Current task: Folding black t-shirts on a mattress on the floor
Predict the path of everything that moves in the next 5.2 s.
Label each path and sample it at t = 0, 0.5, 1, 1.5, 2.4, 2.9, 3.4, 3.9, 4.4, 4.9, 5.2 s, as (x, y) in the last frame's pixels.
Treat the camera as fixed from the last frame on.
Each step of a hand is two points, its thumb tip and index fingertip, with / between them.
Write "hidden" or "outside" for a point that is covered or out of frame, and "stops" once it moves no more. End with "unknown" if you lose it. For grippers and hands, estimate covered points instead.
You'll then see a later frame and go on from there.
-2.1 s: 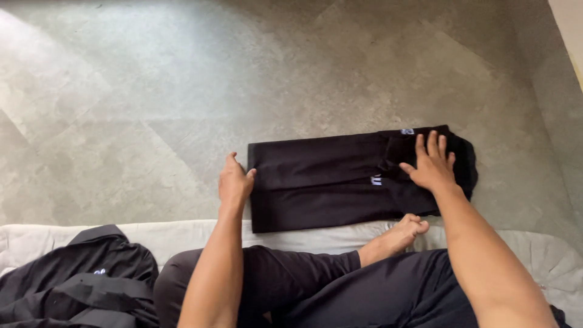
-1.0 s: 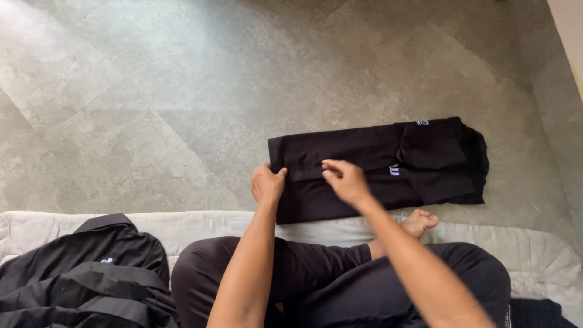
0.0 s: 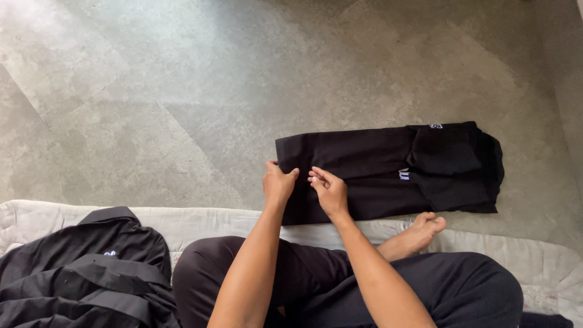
black t-shirt with white logo, partly folded: (388, 173) (388, 173) (391, 172) (394, 171) (396, 171) (397, 172) (398, 172) (397, 170) (397, 172) (394, 172) (366, 171)
left hand: (297, 170)/(279, 165) (292, 172)/(279, 174) (309, 171)/(301, 164) (329, 192)/(315, 168) (318, 205)/(316, 205) (313, 183)/(302, 176) (319, 175)/(317, 155) (318, 168)/(322, 149) (309, 168)/(298, 163) (310, 175)/(302, 174) (285, 168)/(278, 166)
right hand: (314, 179)/(312, 167) (316, 178)/(314, 164) (315, 171)/(304, 172) (324, 173)/(330, 168) (327, 172)/(336, 158) (332, 173)/(343, 155) (329, 177)/(338, 154) (304, 202)/(316, 174) (312, 190)/(330, 165) (312, 189)/(331, 164) (316, 176)/(319, 160)

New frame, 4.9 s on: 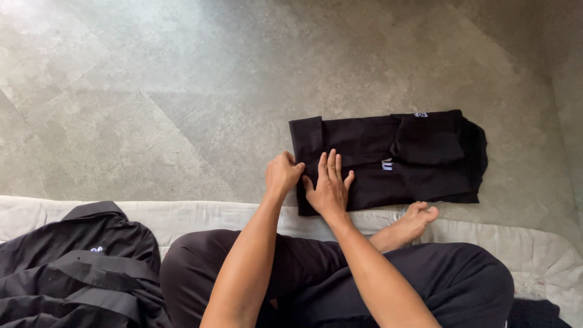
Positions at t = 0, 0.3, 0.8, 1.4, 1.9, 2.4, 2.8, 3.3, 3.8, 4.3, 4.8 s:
black t-shirt with white logo, partly folded: (387, 161) (358, 161) (372, 161) (362, 160) (364, 159) (328, 158) (348, 160) (332, 157) (323, 156) (325, 160) (325, 161)
left hand: (301, 166)/(293, 165) (275, 159)/(269, 157) (308, 152)/(306, 151) (294, 156)/(286, 152) (299, 156)/(293, 153) (271, 145)/(268, 147) (289, 151)/(293, 144) (295, 139)/(293, 140) (290, 137)/(284, 143) (290, 141)/(279, 144) (288, 130)/(281, 120)
right hand: (304, 179)/(323, 154) (307, 166)/(310, 150) (316, 156)/(316, 150) (316, 159)/(322, 152) (361, 153)/(366, 146) (325, 154)/(329, 146) (364, 158)/(369, 152) (340, 158)/(340, 150) (358, 155)/(361, 146) (366, 158)/(367, 152) (364, 157)/(369, 153)

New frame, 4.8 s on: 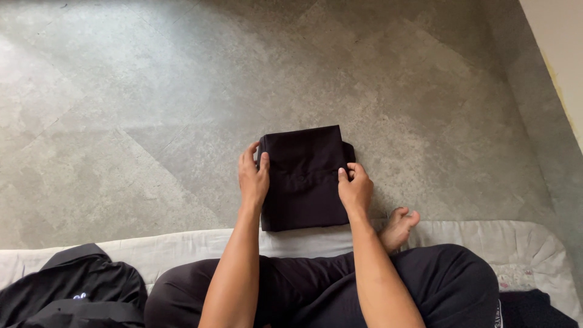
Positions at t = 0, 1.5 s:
left hand: (264, 154)/(257, 143) (307, 167)/(291, 144)

